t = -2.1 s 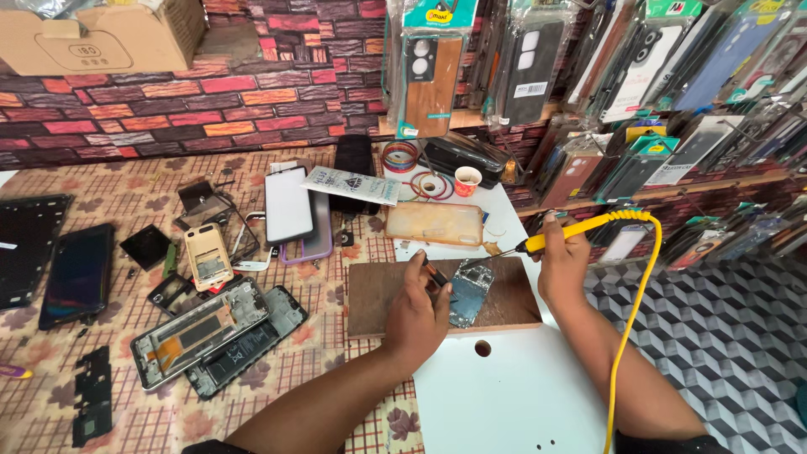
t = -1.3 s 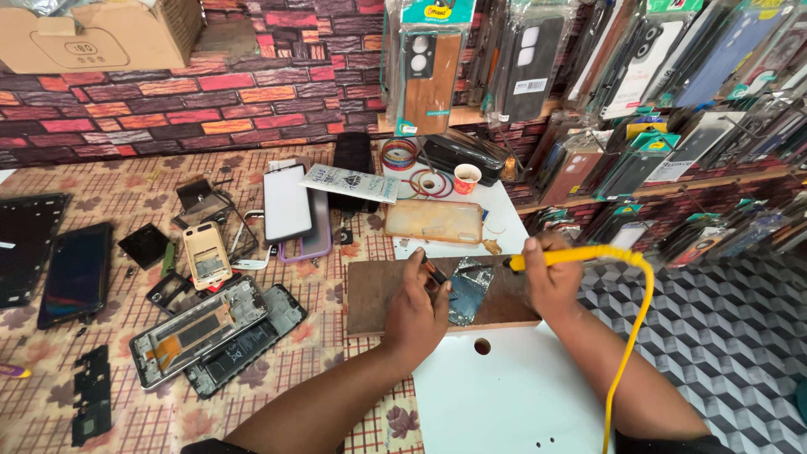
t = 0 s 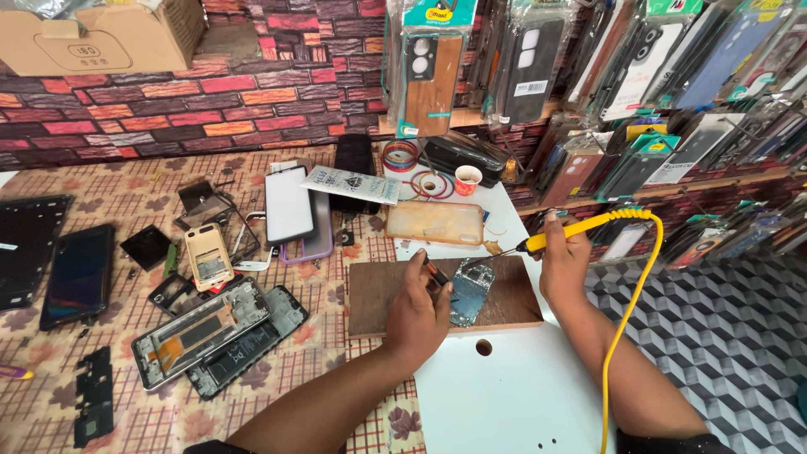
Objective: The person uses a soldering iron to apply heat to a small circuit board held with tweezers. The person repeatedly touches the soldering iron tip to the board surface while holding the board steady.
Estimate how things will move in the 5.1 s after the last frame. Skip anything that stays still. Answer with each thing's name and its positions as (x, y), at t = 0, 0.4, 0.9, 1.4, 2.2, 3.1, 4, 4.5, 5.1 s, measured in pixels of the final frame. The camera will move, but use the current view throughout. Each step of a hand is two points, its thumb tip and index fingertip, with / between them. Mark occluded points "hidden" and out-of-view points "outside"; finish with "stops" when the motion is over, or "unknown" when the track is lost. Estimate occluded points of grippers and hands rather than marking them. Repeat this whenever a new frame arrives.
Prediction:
yellow soldering iron: (550, 237) (549, 245) (552, 240) (550, 242) (539, 266) (549, 243) (554, 241) (548, 244) (537, 261)
right hand: (553, 217)/(546, 233) (545, 225)/(543, 243) (555, 222)/(546, 236) (549, 224)/(543, 239) (526, 253)/(529, 260) (548, 226)/(541, 241) (556, 223)/(547, 236) (547, 226)/(540, 240) (528, 245)/(531, 258)

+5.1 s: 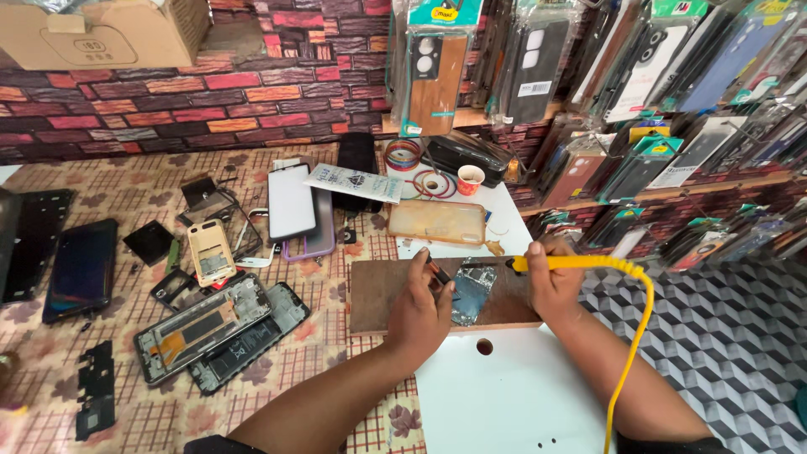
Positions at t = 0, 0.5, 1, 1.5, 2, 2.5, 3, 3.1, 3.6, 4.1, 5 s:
right hand: (533, 246)/(536, 259) (539, 242)/(537, 255) (546, 237)/(544, 253) (544, 240)/(541, 256) (535, 251)/(535, 261) (552, 238)/(548, 251) (545, 238)/(542, 255) stops

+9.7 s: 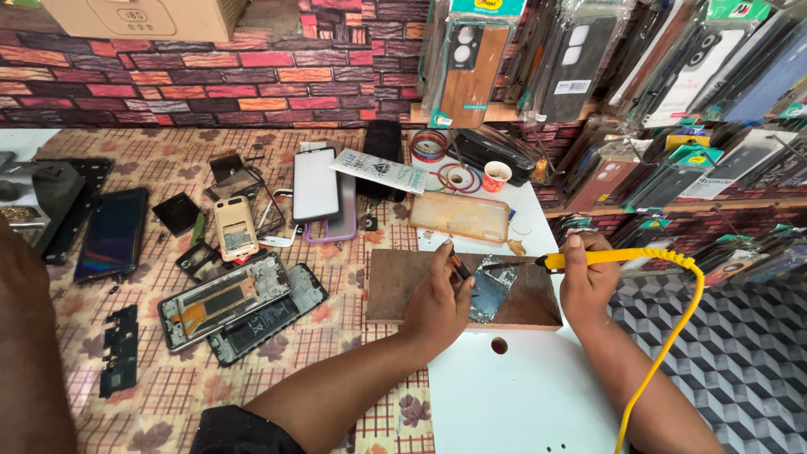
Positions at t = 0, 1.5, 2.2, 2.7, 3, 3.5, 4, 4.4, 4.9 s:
yellow soldering iron: (572, 260) (573, 259) (573, 260) (576, 259) (573, 260) (561, 285) (575, 255) stops
right hand: (574, 241)/(569, 255) (575, 241)/(570, 254) (574, 241)/(569, 254) (577, 243)/(572, 252) (575, 242)/(568, 255) (549, 267)/(555, 274) (580, 235)/(572, 248) stops

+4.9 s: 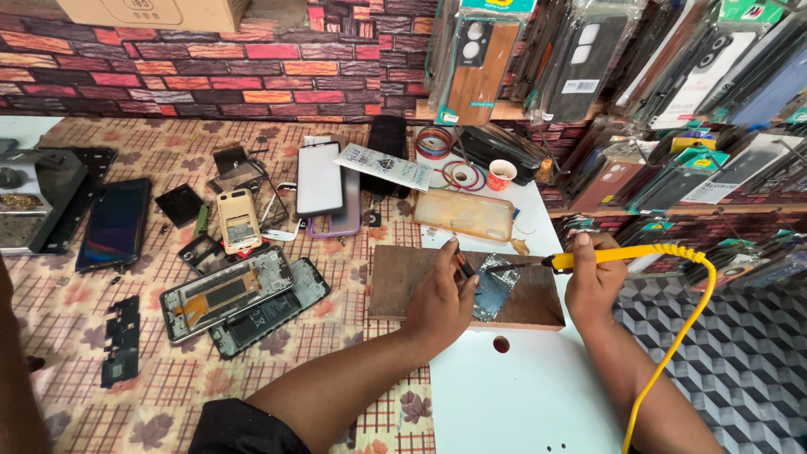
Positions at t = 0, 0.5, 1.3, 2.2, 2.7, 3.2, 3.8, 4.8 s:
yellow soldering iron: (579, 259) (578, 258) (581, 259) (591, 247) (584, 251) (580, 251) (571, 272) (580, 252)
right hand: (584, 240)/(576, 252) (584, 239)/(576, 253) (587, 241)/(580, 253) (598, 226)/(591, 243) (589, 231)/(578, 245) (585, 232)/(575, 244) (567, 256)/(565, 266) (586, 234)/(575, 249)

